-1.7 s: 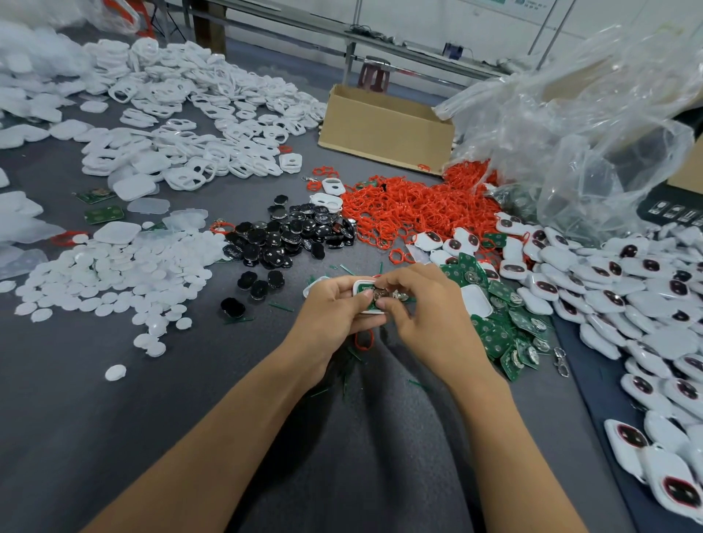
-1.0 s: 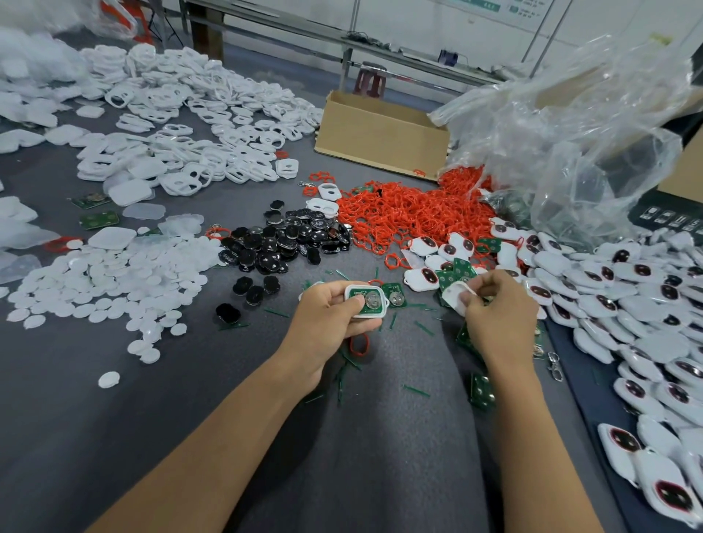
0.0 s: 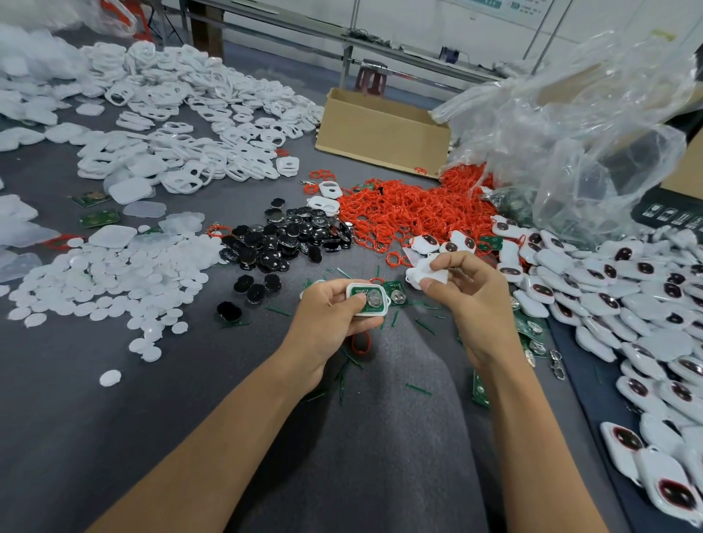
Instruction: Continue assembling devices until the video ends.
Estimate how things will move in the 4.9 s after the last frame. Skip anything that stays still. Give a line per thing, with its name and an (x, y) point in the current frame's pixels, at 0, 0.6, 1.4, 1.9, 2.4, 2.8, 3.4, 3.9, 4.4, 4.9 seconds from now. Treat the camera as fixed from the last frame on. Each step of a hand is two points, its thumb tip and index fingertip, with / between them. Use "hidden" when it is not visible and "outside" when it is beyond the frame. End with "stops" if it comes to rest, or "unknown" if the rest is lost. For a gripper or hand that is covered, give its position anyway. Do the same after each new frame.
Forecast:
white back cover: (425, 274) (404, 271) (376, 296) (399, 284) (410, 281) (405, 286) (375, 296) (366, 294) (371, 298) (408, 305)
left hand: (362, 297)/(378, 289) (363, 297)/(378, 289) (358, 282)/(382, 289) (379, 306)/(386, 292) (387, 312)/(385, 295) (388, 315)/(385, 298) (386, 326)/(386, 293) (383, 321)/(384, 292) (367, 328)/(381, 296) (386, 325)/(384, 291)
right hand: (419, 282)/(430, 269) (412, 287)/(412, 255) (383, 291)/(377, 272) (408, 274)/(397, 264) (419, 273)/(406, 262) (414, 277)/(402, 266) (388, 283)/(375, 276) (372, 287)/(364, 275) (368, 309)/(363, 284) (401, 311)/(406, 288)

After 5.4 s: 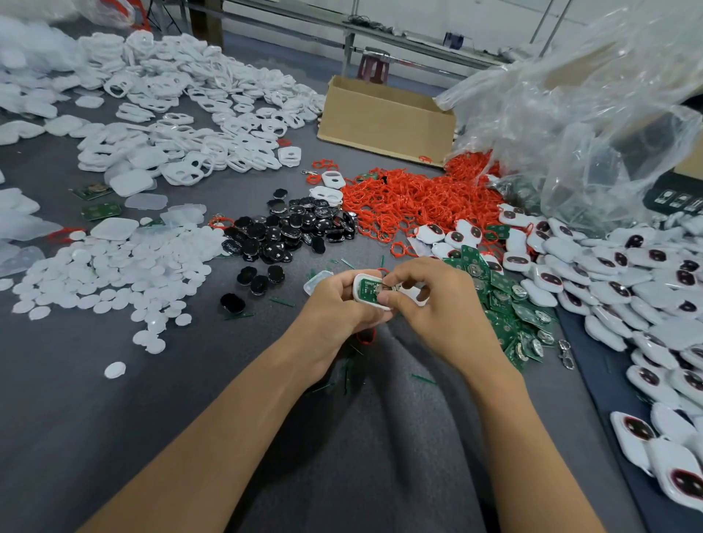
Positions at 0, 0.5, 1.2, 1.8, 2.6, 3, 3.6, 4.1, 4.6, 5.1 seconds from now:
white back cover: (413, 293) (413, 293) (413, 293) (413, 293) (413, 294) (380, 283) (376, 292) (371, 293) (374, 297) (376, 275)
left hand: (386, 317)/(388, 281) (386, 316)/(391, 281) (383, 316)/(390, 279) (383, 310)/(389, 280) (376, 297)/(390, 280) (355, 266)/(384, 278) (364, 272)/(388, 286) (358, 270)/(380, 281) (365, 277)/(384, 278) (374, 281)/(372, 260)
right hand: (379, 296)/(383, 285) (379, 292)/(383, 286) (376, 293)/(382, 283) (424, 282)/(421, 269) (404, 304)/(409, 289) (374, 299)/(376, 274) (368, 308)/(366, 275) (365, 302)/(361, 271) (379, 283)/(367, 280) (378, 284)/(382, 268)

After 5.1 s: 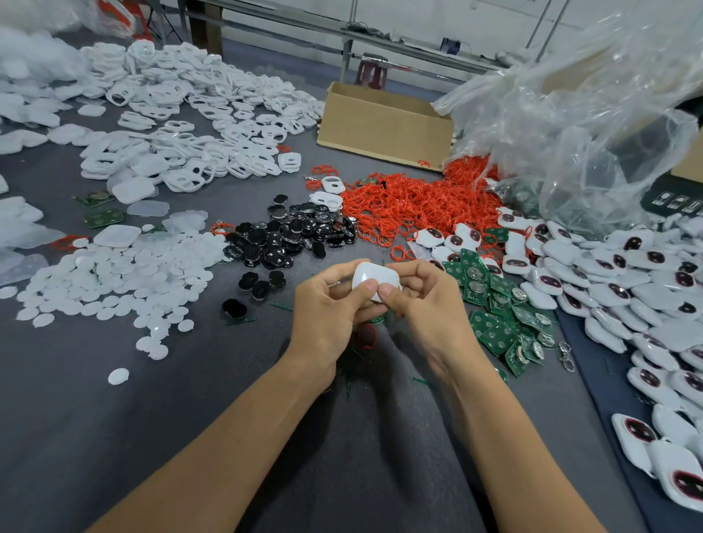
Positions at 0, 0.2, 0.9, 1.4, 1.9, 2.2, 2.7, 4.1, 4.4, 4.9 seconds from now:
white device casing with green circuit board: (376, 281) (380, 272) (377, 280) (375, 279) (373, 277) (377, 279) (463, 267) hidden hidden hidden
left hand: (374, 285)/(372, 264) (368, 272)/(372, 267) (363, 277)/(376, 256) (361, 276)/(373, 255) (359, 274)/(371, 256) (364, 275)/(372, 257) (352, 272)/(362, 263) (355, 267)/(369, 266) stops
right hand: (378, 288)/(382, 272) (382, 288)/(381, 276) (374, 294)/(367, 286) (371, 295)/(361, 284) (370, 292)/(362, 282) (366, 291)/(360, 283) (453, 275)/(442, 274) (455, 261)/(441, 236) (440, 263)/(436, 236) (429, 250)/(419, 223)

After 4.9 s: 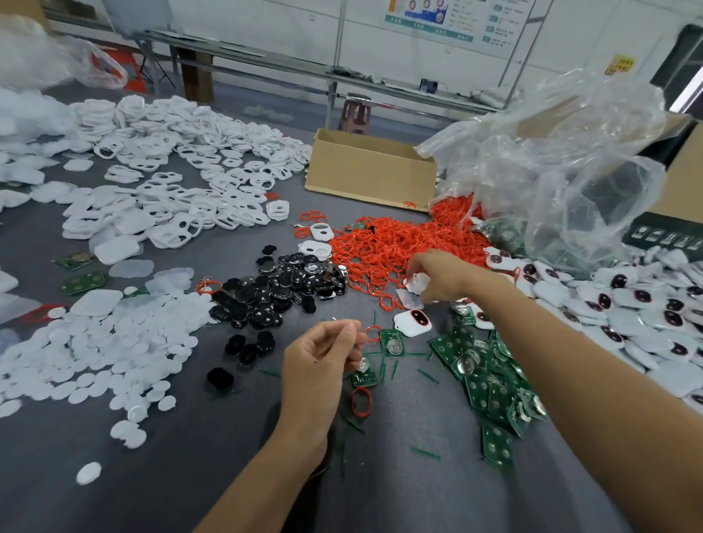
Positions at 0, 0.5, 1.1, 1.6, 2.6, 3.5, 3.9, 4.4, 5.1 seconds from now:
white device with red-rimmed black face: (417, 282) (436, 260) (456, 272) hidden hidden hidden hidden hidden hidden
white device with red-rimmed black face: (460, 285) (460, 285) (460, 285) (460, 285) (473, 287) (484, 299) hidden hidden hidden
right hand: (420, 297)/(409, 270) (430, 274)/(435, 253) (456, 283)/(474, 279) (629, 266)/(640, 278) (469, 292)/(472, 287) (479, 302)/(499, 303) (402, 322)/(400, 297) (401, 318)/(404, 292) (661, 329)/outside

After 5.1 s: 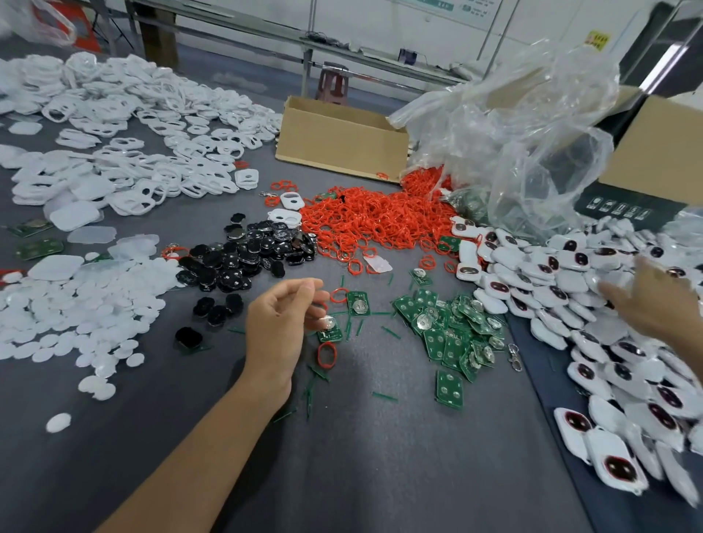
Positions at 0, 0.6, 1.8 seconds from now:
left hand: (308, 283)/(322, 284) (248, 266)/(281, 263) (212, 328)/(215, 314)
right hand: (600, 286)/(643, 264) (334, 331)/(312, 315) (384, 414)/(376, 365)

